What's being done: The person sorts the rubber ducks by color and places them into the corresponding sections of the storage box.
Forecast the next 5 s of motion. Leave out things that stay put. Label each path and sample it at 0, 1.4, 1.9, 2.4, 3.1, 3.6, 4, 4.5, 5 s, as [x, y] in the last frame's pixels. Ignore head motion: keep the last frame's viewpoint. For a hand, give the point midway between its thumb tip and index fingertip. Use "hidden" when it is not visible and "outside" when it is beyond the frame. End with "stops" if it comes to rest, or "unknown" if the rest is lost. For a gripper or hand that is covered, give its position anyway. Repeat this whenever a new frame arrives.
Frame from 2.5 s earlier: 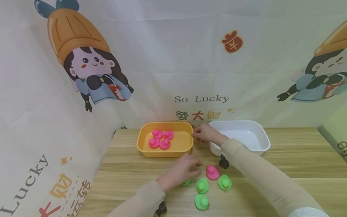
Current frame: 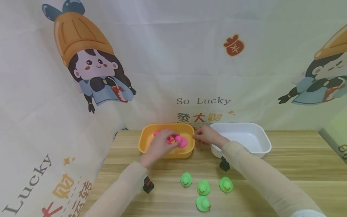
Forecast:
left hand: [177, 137] [173, 138] [172, 137] [177, 137] [185, 152] [185, 162] [185, 167] [189, 162] [200, 148]
right hand: [189, 137] [189, 137] [189, 137] [189, 137] [202, 135] [218, 135] [226, 137] [235, 143] [238, 151]

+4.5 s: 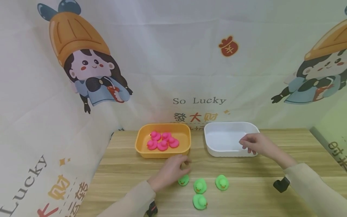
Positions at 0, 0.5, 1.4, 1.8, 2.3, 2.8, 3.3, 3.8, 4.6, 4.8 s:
green rubber duck: [222, 183] [222, 183] [222, 183] [222, 183] [222, 183] [222, 183] [223, 184] [224, 185] [233, 163] [236, 155]
left hand: [186, 161] [196, 147] [200, 136] stops
right hand: [230, 142] [234, 150] [222, 169] [218, 174] [217, 176] [216, 176] [217, 178] [217, 180] [225, 158] [228, 151]

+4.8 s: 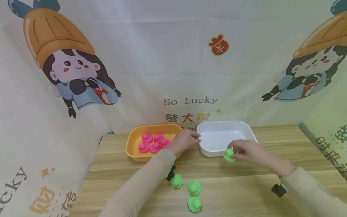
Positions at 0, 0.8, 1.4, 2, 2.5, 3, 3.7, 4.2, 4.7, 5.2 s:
green rubber duck: [229, 155] [233, 134] [228, 134] stops
right hand: [221, 151] [225, 130] [220, 131] [220, 132] [223, 132] [220, 140] [210, 161] [197, 175] [189, 182] [189, 184]

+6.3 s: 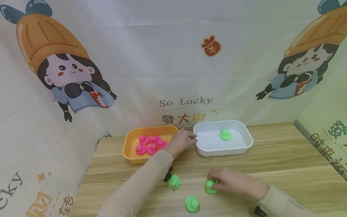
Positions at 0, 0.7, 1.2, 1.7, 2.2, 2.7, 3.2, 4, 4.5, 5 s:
green rubber duck: [211, 186] [230, 154] [228, 140] [226, 142] [228, 142] [230, 141] [233, 141] stops
right hand: [203, 180] [221, 150] [220, 137] [217, 138] [218, 138] [222, 137] [225, 136] [222, 137] [209, 159] [192, 186]

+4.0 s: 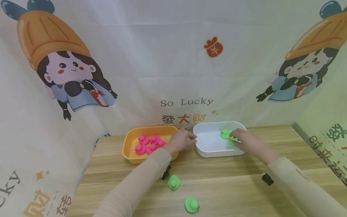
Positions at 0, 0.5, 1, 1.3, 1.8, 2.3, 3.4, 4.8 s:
green rubber duck: [191, 205] [191, 205] [191, 205] [191, 205] [192, 206] [205, 192] [226, 143] [229, 146]
right hand: [222, 138] [209, 160] [192, 187] [186, 196] [187, 200] [199, 186] [219, 140] [222, 142]

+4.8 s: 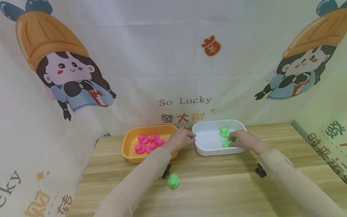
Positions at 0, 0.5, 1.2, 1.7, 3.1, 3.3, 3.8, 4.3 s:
green rubber duck: [173, 181] [173, 181] [173, 181] [173, 181] [201, 167] [207, 157] [218, 138] [218, 139]
right hand: [221, 141] [216, 138] [188, 167] [171, 175] [194, 161] [201, 152] [210, 135] [210, 135]

